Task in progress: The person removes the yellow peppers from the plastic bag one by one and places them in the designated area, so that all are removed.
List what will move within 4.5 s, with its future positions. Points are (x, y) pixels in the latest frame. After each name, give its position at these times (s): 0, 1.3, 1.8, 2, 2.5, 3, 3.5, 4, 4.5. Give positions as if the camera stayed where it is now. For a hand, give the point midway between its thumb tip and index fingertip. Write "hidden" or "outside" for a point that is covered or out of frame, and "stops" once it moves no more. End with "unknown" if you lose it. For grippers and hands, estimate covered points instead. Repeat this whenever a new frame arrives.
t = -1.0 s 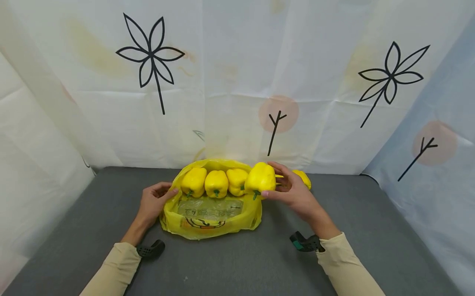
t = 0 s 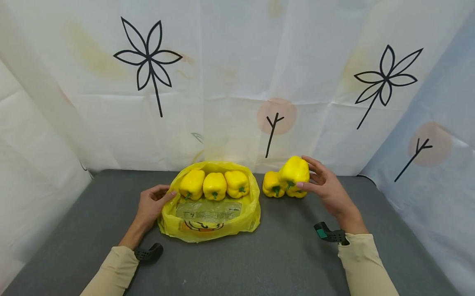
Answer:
yellow bell pepper: (294, 173) (327, 179) (323, 186) (322, 187) (320, 186) stops
right hand: (299, 169) (333, 175) (328, 181) stops

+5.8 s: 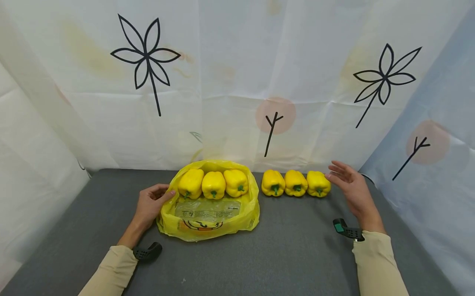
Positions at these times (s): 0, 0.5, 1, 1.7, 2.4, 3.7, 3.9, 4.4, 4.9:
right hand: (330, 167) (318, 167) (305, 171) (284, 178) (268, 183) (236, 170) (235, 172) (234, 174) (233, 176)

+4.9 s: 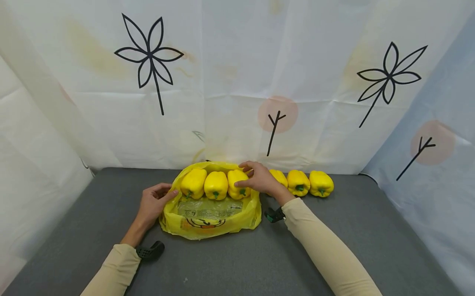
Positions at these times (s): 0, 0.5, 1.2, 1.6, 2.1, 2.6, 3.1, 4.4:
yellow bell pepper: (238, 183) (239, 184) (239, 183) (241, 180) (246, 176) (252, 178) (264, 183) (277, 192)
right hand: (235, 176) (233, 178) (235, 179) (238, 175) (244, 170) (251, 173) (262, 176) (277, 185)

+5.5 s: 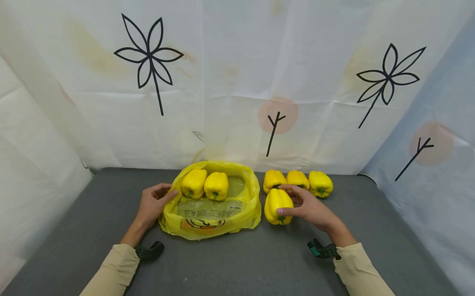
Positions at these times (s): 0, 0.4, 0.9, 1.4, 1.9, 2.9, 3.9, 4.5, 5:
right hand: (279, 199) (279, 202) (279, 202) (278, 200) (277, 199) (280, 196) (267, 177) (247, 171) (232, 168)

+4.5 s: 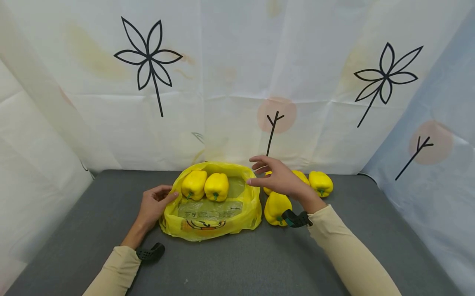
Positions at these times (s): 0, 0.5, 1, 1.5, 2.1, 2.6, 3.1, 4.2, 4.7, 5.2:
right hand: (247, 171) (232, 168) (224, 168) (216, 171) (213, 174) stops

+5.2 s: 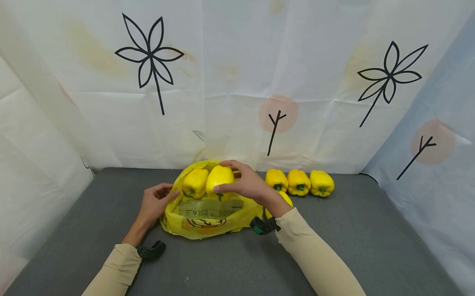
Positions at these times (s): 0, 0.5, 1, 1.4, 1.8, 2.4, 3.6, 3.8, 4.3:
yellow bell pepper: (220, 182) (227, 183) (238, 183) (249, 182) (260, 182) (277, 183) (300, 188) (304, 189) (309, 194)
right hand: (215, 177) (223, 177) (234, 177) (246, 176) (259, 176) (276, 177) (300, 181) (303, 182) (309, 186)

